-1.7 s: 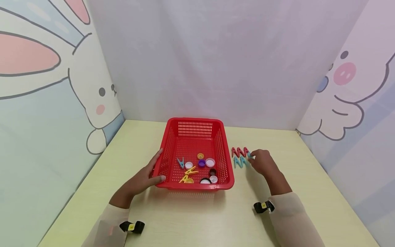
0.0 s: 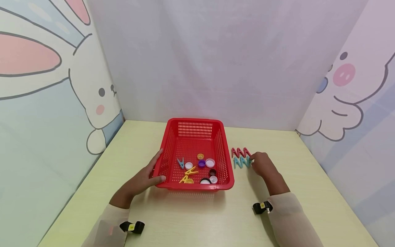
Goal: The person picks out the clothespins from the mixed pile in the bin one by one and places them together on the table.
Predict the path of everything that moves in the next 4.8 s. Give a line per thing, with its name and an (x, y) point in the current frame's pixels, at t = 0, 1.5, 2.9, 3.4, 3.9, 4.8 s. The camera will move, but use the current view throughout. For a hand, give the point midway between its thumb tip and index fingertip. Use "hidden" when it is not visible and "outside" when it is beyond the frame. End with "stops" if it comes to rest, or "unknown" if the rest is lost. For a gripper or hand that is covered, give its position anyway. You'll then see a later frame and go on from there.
right hand: (253, 164) (244, 153) (189, 168) (185, 170) (180, 170) (180, 175)

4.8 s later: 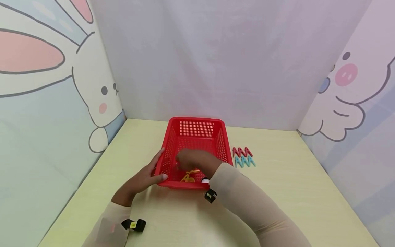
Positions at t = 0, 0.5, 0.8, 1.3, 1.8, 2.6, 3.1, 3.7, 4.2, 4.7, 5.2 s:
light blue clothespin: hidden hidden hidden hidden hidden (175, 155) (180, 155) (184, 151) (194, 149) (206, 147) (223, 145)
right hand: (181, 174) (184, 179) (185, 178) (182, 176) (175, 167) (177, 165) (181, 163) (184, 161) (192, 158) (206, 156) (222, 154)

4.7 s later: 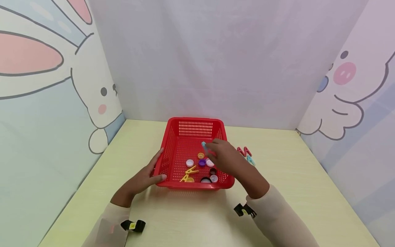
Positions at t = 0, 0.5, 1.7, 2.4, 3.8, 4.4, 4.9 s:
light blue clothespin: (205, 147) (221, 145) (242, 162) (241, 168) (241, 170) stops
right hand: (204, 155) (221, 153) (240, 170) (239, 174) (239, 176) (244, 169) (238, 164)

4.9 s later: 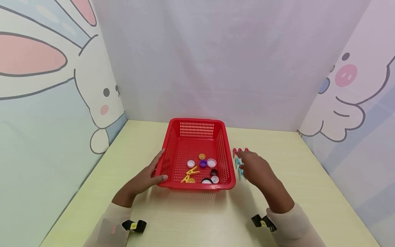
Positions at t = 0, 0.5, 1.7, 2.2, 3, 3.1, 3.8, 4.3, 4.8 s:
right hand: (239, 165) (230, 165) (198, 175) (196, 181) stops

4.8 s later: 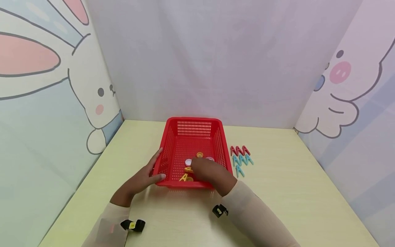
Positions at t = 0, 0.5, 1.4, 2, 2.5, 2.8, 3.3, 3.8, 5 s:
yellow clothespin: (188, 169) (188, 169) (195, 156) (210, 148) (225, 144) (234, 144) (243, 150) (247, 158) (246, 167)
right hand: (192, 179) (191, 176) (196, 167) (210, 159) (227, 151) (235, 150) (244, 154) (245, 162) (246, 174)

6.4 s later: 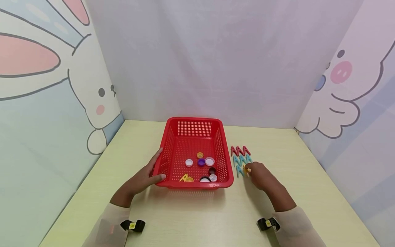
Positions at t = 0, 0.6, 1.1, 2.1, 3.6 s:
right hand: (248, 175) (249, 175) (248, 168) (234, 158) (183, 173)

